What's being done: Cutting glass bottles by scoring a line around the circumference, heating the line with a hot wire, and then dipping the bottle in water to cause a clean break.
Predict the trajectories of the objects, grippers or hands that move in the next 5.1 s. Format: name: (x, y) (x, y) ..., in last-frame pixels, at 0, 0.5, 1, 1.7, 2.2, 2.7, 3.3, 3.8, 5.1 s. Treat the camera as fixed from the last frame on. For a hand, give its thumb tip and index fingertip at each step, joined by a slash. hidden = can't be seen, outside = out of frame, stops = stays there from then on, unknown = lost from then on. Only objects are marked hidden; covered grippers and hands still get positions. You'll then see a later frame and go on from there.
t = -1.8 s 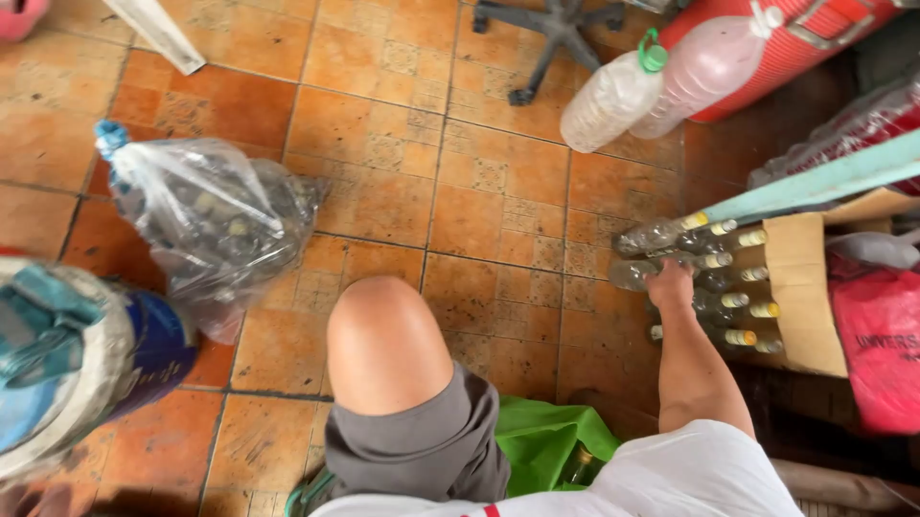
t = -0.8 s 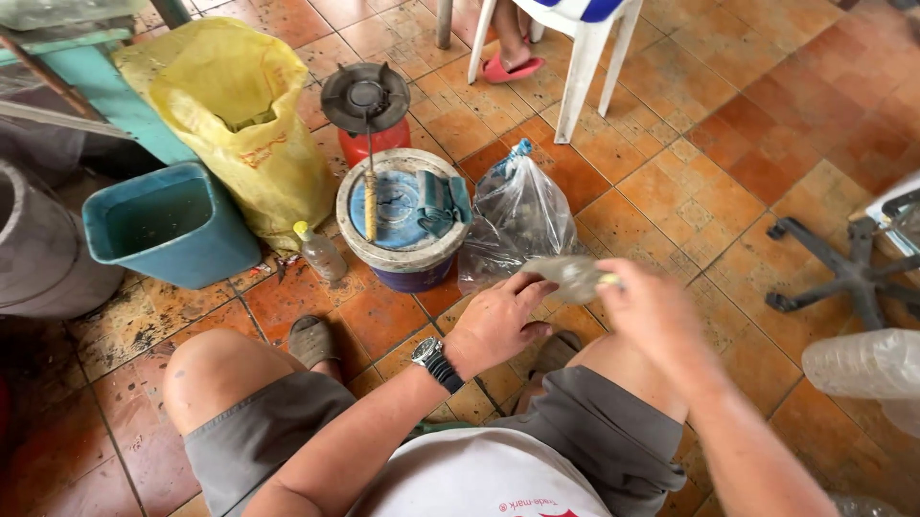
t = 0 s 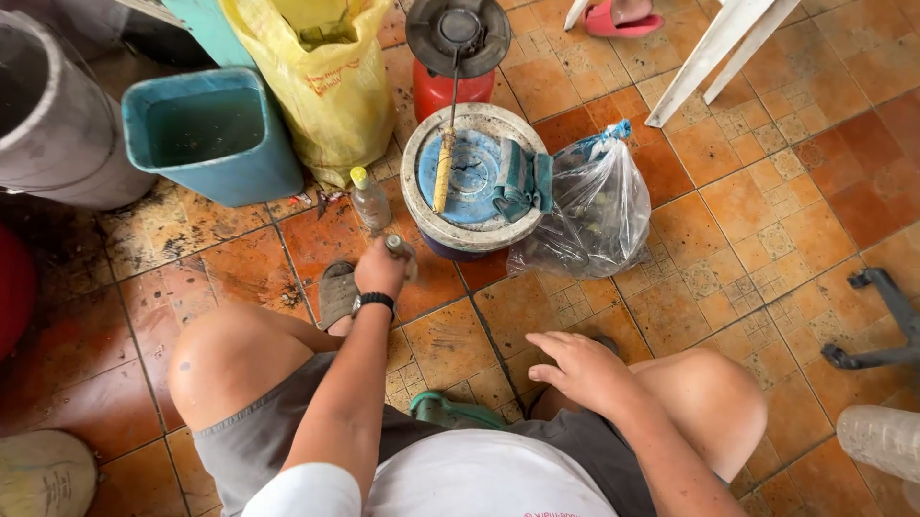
uncapped clear glass bottle: (398, 258) (402, 220) (414, 229) stops
metal heating rod with wooden handle: (446, 155) (446, 155) (446, 155) (458, 144) (454, 145) (452, 145) (452, 142) (455, 138) (460, 139)
left hand: (406, 256)/(392, 253) (407, 220)/(394, 214) (380, 222)/(376, 219) (459, 187)/(436, 182) (450, 187)/(435, 185) (448, 185)/(432, 184) (448, 183)/(429, 182) (452, 176)/(433, 176) (459, 177)/(441, 179)
right hand: (529, 368)/(530, 338) (536, 360)/(535, 333) (536, 373)/(534, 341) (550, 391)/(553, 367) (544, 388)/(548, 367) (544, 389)/(544, 362) (542, 390)/(545, 365) (542, 391)/(543, 364) (543, 392)/(549, 370)

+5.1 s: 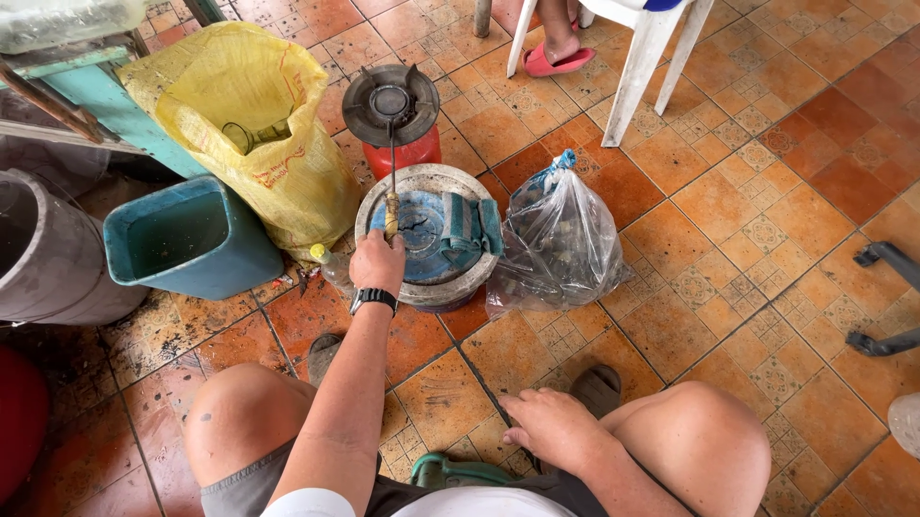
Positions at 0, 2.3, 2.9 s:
yellow-capped glass bottle with red label: hidden outside (747, 295)
metal heating rod with wooden handle: (391, 201) hidden (384, 219)
right hand: (507, 438)/(512, 413) outside (823, 387)/(836, 370)

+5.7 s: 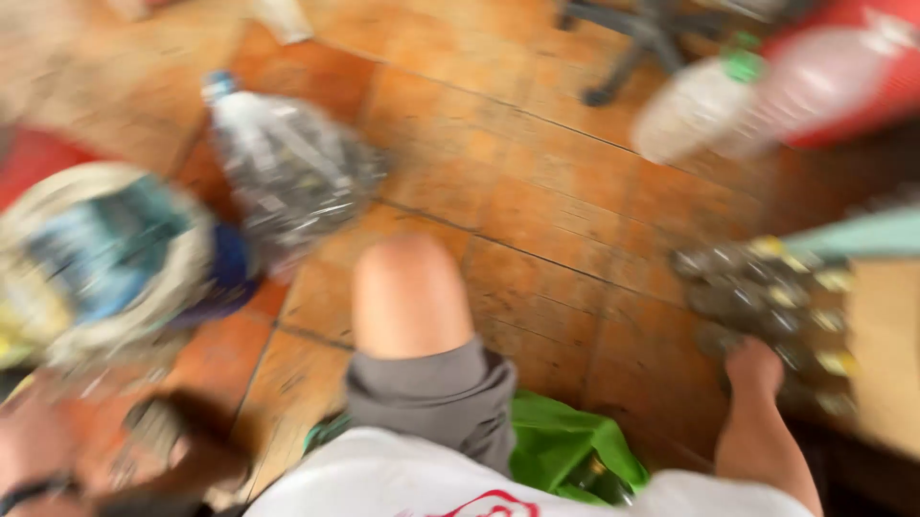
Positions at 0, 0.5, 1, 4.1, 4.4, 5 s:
uncapped clear glass bottle: (726, 345) (577, 211) (248, 274) (167, 355) (159, 359) (153, 365)
yellow-capped cloudy glass bottle: hidden hidden hidden hidden (429, 117) (129, 396)
left hand: (63, 380)/(55, 373) (242, 338)/(230, 297) (256, 327)/(205, 286) (159, 423)/(151, 404) (49, 406)/(43, 398) outside
right hand: (737, 346)/(740, 349) (610, 223)/(607, 219) (195, 320)/(178, 289) unknown

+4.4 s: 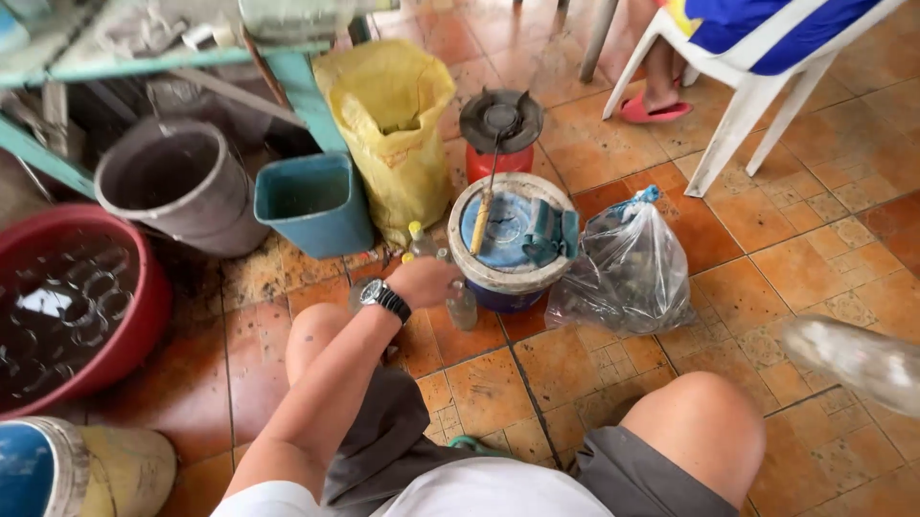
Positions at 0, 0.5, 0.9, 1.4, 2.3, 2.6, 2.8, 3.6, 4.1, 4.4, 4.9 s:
yellow-capped cloudy glass bottle: (855, 359) (470, 310) (443, 327) (365, 273) hidden hidden hidden outside outside outside outside
left hand: (462, 293)/(455, 285) (454, 276)/(475, 254) (448, 333)/(460, 307) (355, 265)/(351, 245) unknown
right hand: (874, 404)/(892, 375) (493, 292)/(491, 274) (438, 301)/(455, 273) (359, 256)/(400, 229) (385, 306)/(403, 304) (377, 310)/(396, 308) (366, 300)/(386, 300) (372, 254)/(386, 253) (409, 274)/(420, 276) (410, 252)/(419, 260) (425, 252)/(439, 260)

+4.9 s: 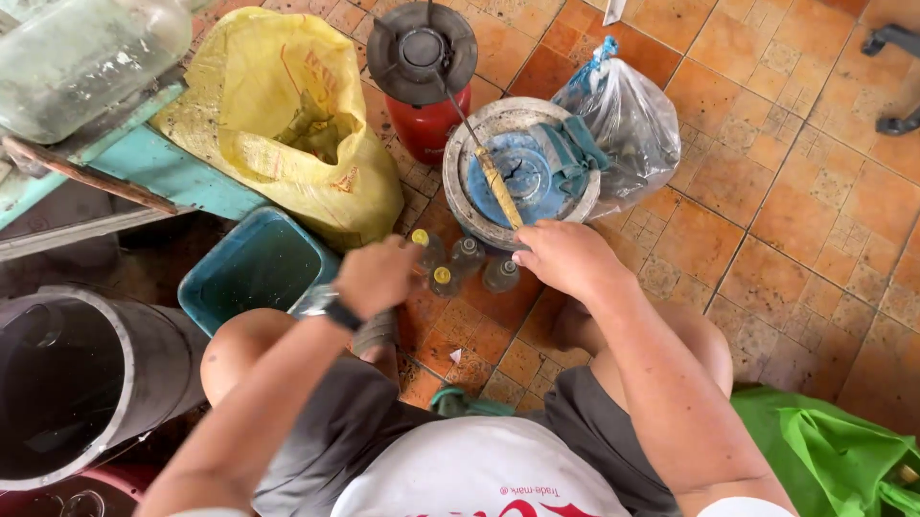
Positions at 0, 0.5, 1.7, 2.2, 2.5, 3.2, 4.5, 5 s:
yellow-capped clear glass bottle: (425, 248) (425, 248) (425, 248) (425, 248) (425, 248) (421, 258) outside outside
yellow-capped glass bottle with red label: (444, 280) (444, 292) outside outside stops
left hand: (419, 279)/(409, 262) (433, 282)/(430, 281) outside outside (244, 193)/(249, 166) (417, 246)/(405, 245) outside outside
right hand: (518, 258)/(531, 255) (518, 256)/(518, 243) (509, 278)/(520, 281) (513, 280)/(525, 279) (507, 281)/(514, 269) (517, 271)/(520, 256) (519, 284)/(523, 274) (514, 285)/(522, 279)

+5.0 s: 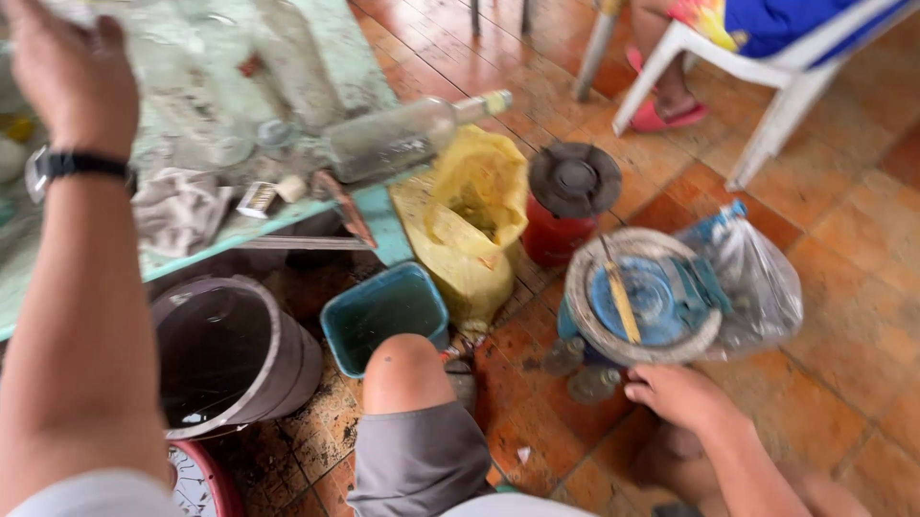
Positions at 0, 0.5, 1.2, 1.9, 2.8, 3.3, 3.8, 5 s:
uncapped clear glass bottle: (563, 356) (563, 356) (560, 360) (97, 167) (105, 102) hidden hidden outside
uncapped clear glass bottle: (594, 383) (594, 383) (594, 383) (594, 383) (594, 383) (594, 383) (594, 383) (359, 288)
left hand: (106, 17)/(89, 42) (546, 352)/(542, 335) (559, 338)/(542, 336) outside outside/(21, 37) (95, 110)/(78, 96) (573, 376)/(573, 353) (281, 246)/(278, 230)
right hand: (628, 388)/(634, 385) (645, 369)/(648, 360) (644, 368)/(642, 359) (632, 379)/(635, 371) (637, 387)/(642, 381) (634, 384)/(639, 378) (657, 364)/(670, 368) (626, 375)/(630, 376)

